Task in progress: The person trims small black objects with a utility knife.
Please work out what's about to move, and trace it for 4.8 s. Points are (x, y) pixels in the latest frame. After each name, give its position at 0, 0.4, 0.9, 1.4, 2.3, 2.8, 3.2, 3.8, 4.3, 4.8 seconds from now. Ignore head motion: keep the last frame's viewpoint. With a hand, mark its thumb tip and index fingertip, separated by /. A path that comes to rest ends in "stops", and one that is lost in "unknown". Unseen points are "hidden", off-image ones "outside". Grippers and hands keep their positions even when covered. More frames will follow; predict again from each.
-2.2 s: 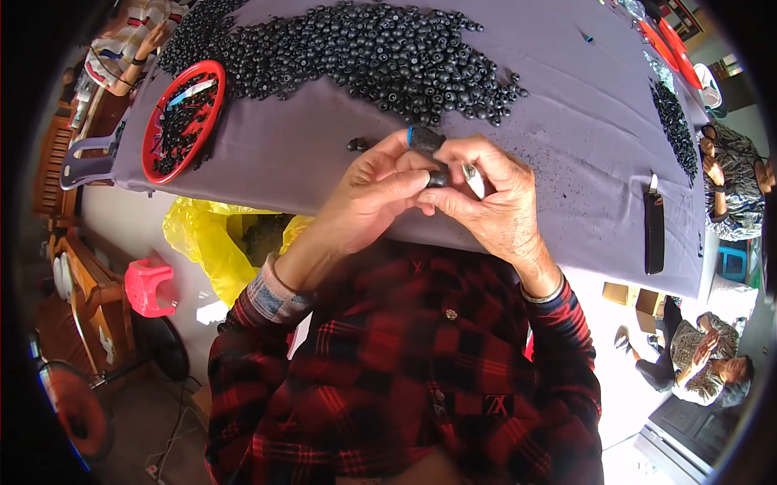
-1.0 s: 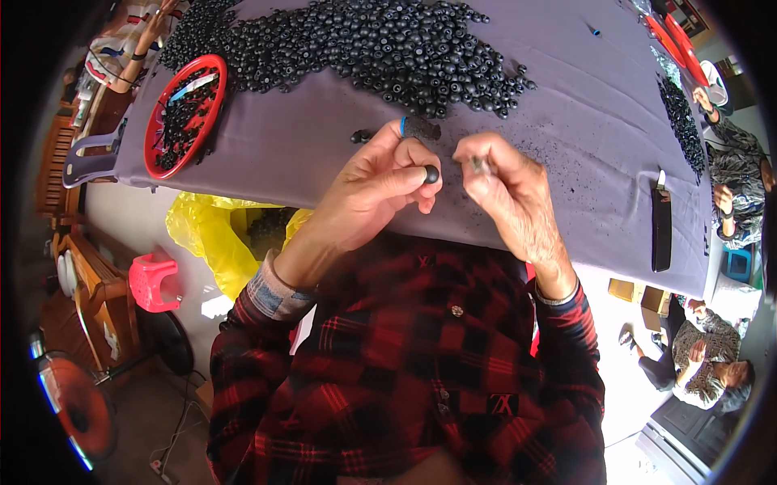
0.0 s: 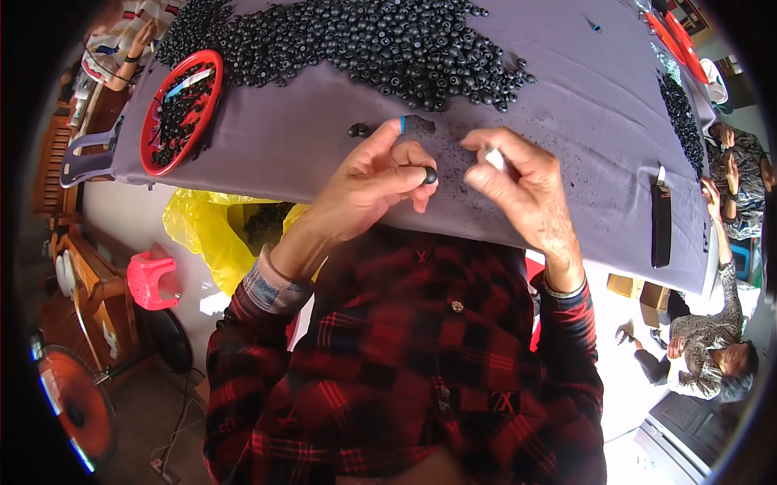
white and blue utility knife: (494, 159) (462, 165) (445, 104) (470, 167) (469, 182) (479, 180) (485, 164) (478, 168) (477, 159) (446, 181)
small black bead: (429, 176) (402, 200) (364, 162) (330, 129) stops
small black bead: hidden hidden hidden (440, 158) (441, 175) (443, 180) (443, 186) (438, 190) (431, 177) (427, 173)
left hand: (416, 172)/(423, 120) (390, 187)/(405, 153) (338, 128)/(328, 111) (425, 155)/(432, 125) (430, 166)/(435, 146) (429, 173)/(441, 156) (435, 179)/(445, 152) (432, 181)/(444, 151) (425, 172)/(438, 139) (418, 166)/(428, 133)
right hand: (462, 169)/(467, 150) (434, 172)/(445, 168) (433, 112)/(449, 104) (436, 169)/(450, 145) (444, 183)/(445, 162) (436, 194)/(445, 171) (445, 178)/(444, 181) (438, 191)/(432, 185) (453, 163)/(453, 161) (435, 192)/(445, 186)

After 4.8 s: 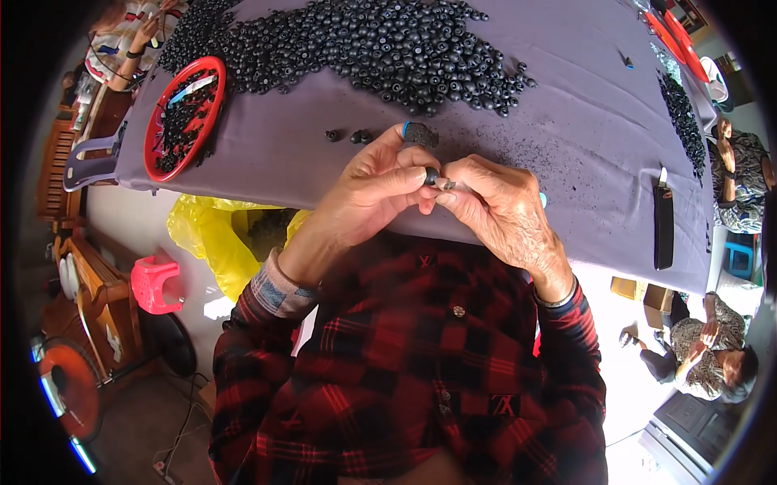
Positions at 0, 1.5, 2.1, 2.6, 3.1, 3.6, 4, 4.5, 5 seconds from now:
white and blue utility knife: (450, 186) (437, 104) (489, 167) (474, 178) (490, 152) (447, 186) (447, 182) (478, 182) (477, 143)
small black bead: (431, 177) hidden (319, 137) stops
small black bead: hidden hidden (445, 169) (437, 177) (435, 179) (426, 170) (426, 171) (432, 187) hidden
left hand: (422, 170)/(432, 138) (319, 133)/(311, 121) (432, 163)/(442, 140) (425, 176)/(431, 147) (426, 171)/(432, 148) (413, 165)/(416, 140) (420, 176)/(424, 145) (420, 182)/(429, 145) (395, 186)/(395, 158)
right hand: (439, 197)/(449, 190) (424, 116)/(447, 110) (442, 187)/(446, 157) (431, 191)/(435, 167) (448, 163)/(444, 162) (438, 195)/(441, 177) (442, 182)/(445, 172) (442, 197)/(446, 167) (459, 150)/(473, 149)

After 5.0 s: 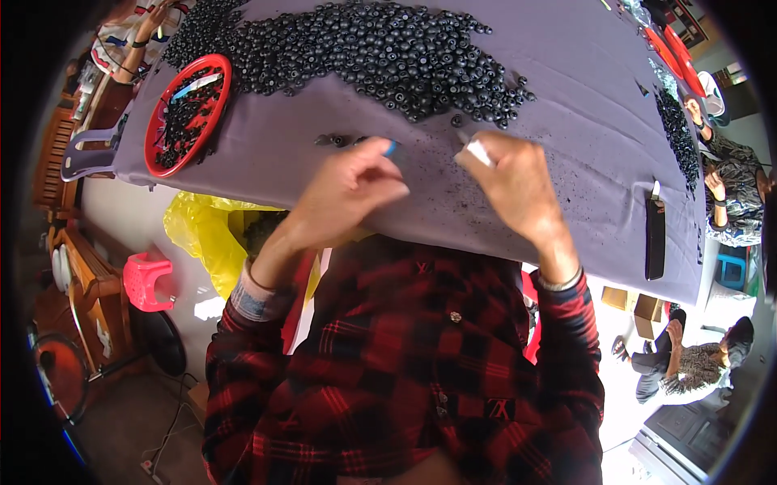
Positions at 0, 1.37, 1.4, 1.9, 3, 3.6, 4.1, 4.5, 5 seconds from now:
white and blue utility knife: (478, 153) (488, 169) (486, 171) (485, 183) (497, 170) (516, 189) (445, 126) (420, 115) (494, 167)
small black bead: (456, 120) (456, 165) (455, 166) (448, 178) hidden hidden hidden hidden hidden
left hand: (397, 191)/(398, 164) (416, 160)/(404, 134) (423, 164)/(415, 137) (435, 170)/(447, 160) (356, 138)/(350, 122) (362, 117)/(355, 98) (323, 133)/(319, 116) (368, 128)/(365, 108) (445, 161)/(456, 139)
right hand: (461, 159)/(474, 159) (466, 174)/(459, 150) (465, 175)/(458, 149) (444, 189)/(448, 168) (470, 179)/(483, 177) (493, 195)/(501, 191) (433, 136)/(436, 121) (419, 125)/(426, 115) (451, 174)/(455, 160)

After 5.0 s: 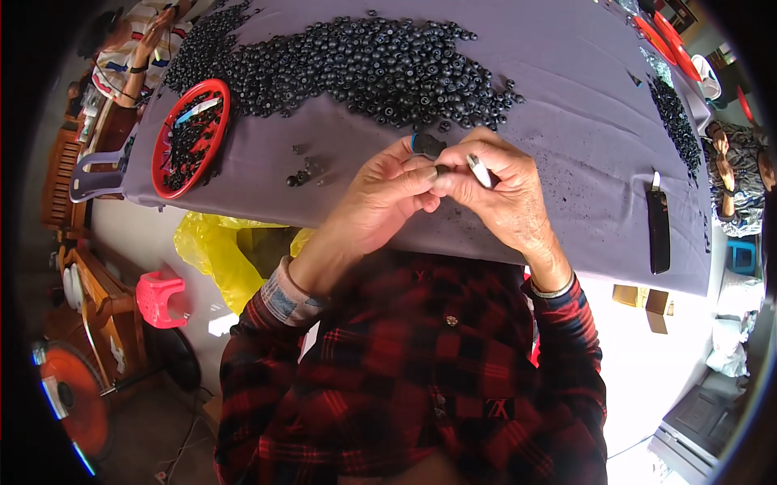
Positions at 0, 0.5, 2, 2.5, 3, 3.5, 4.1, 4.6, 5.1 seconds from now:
white and blue utility knife: (480, 171) (471, 186) (478, 182) (462, 153) (456, 126) (468, 183) (460, 185) (442, 194) (440, 194)
small black bead: (441, 172) (442, 185) (437, 196) (398, 178) (363, 163) (333, 150) stops
left hand: (432, 169)/(443, 147) (431, 174)/(440, 158) (429, 193)/(439, 164) (397, 203)/(404, 185) (341, 150)/(338, 127) (420, 186)/(428, 161) (413, 190)/(427, 169) (406, 171)/(415, 165) (406, 175)/(422, 161)
right hand: (437, 181)/(441, 168) (433, 193)/(438, 176) (460, 185)/(463, 174) (445, 160)/(464, 164) (448, 136)/(451, 124) (430, 196)/(428, 176) (421, 201)/(425, 193) (431, 197)/(433, 181) (428, 206)/(430, 185)

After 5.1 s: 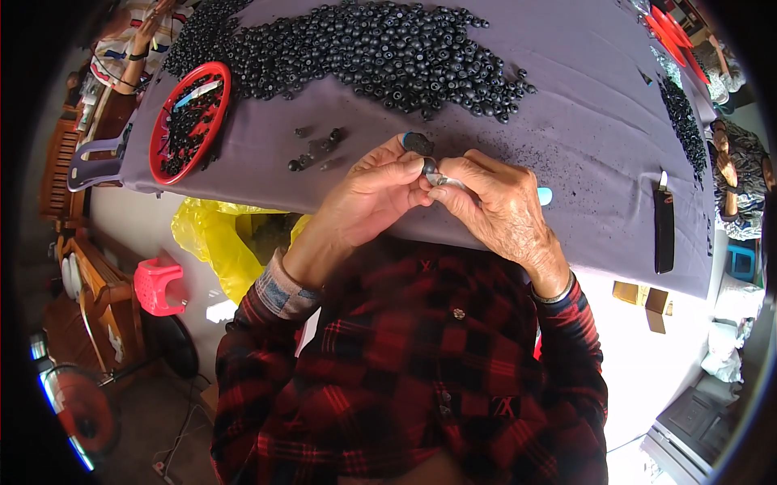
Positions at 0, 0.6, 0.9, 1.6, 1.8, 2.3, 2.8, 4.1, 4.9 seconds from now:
white and blue utility knife: (449, 182) (448, 183) (450, 187) (457, 183) (454, 186) (476, 146) (469, 198) (476, 182) (483, 161)
small black bead: (429, 166) (430, 169) (434, 171) (437, 174) (435, 174) (446, 204) (446, 197) (342, 148) (342, 148)
left hand: (415, 162)/(431, 147) (416, 161)/(425, 152) (420, 164)/(424, 160) (423, 169)/(430, 165) (421, 168)/(429, 163) (434, 191)/(444, 171) (431, 192)/(439, 159) (443, 177)/(445, 156) (438, 182)/(445, 155)
right hand: (436, 194)/(439, 173) (439, 193)/(444, 171) (443, 195)/(446, 179) (445, 195)/(451, 172) (444, 195)/(446, 178) (472, 157)/(474, 152) (436, 210)/(442, 188) (450, 188)/(448, 163) (449, 171)/(445, 173)

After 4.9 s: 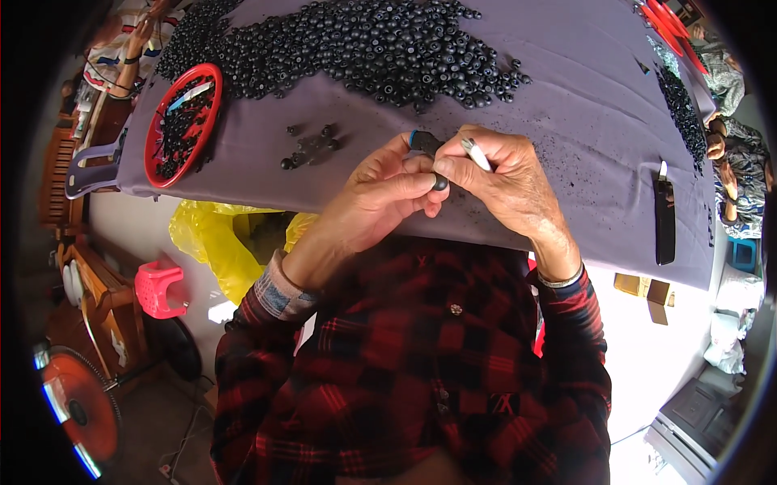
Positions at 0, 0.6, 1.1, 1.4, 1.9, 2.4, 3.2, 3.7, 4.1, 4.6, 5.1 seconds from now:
white and blue utility knife: (476, 154) (456, 192) (502, 140) (458, 183) (464, 191) (489, 132) (499, 142) (478, 169) (473, 158) (449, 179) (460, 153)
small black bead: (439, 182) (430, 177) (442, 192) (431, 182) (439, 191) hidden hidden (354, 148) stops
small black bead: hidden hidden hidden hidden hidden hidden (462, 148) (440, 172) (434, 172) (423, 164) (440, 196)
left hand: (431, 176)/(438, 149) (415, 173)/(423, 139) (433, 197)/(440, 157) (425, 180)/(430, 139) (431, 190)/(441, 146) (400, 184)/(400, 162) (424, 155)/(424, 138) (430, 168)/(431, 149) (424, 163)/(432, 143) (409, 155)/(419, 134) (424, 174)/(434, 149)
right hand: (441, 165)/(437, 167) (441, 203)/(446, 178) (485, 148)/(485, 140) (442, 200)/(443, 165) (433, 201)/(436, 182) (478, 139)/(489, 132) (476, 163)/(465, 141) (436, 185)/(439, 164) (435, 173)/(431, 165) (433, 192)/(441, 168) (444, 169)/(449, 156)

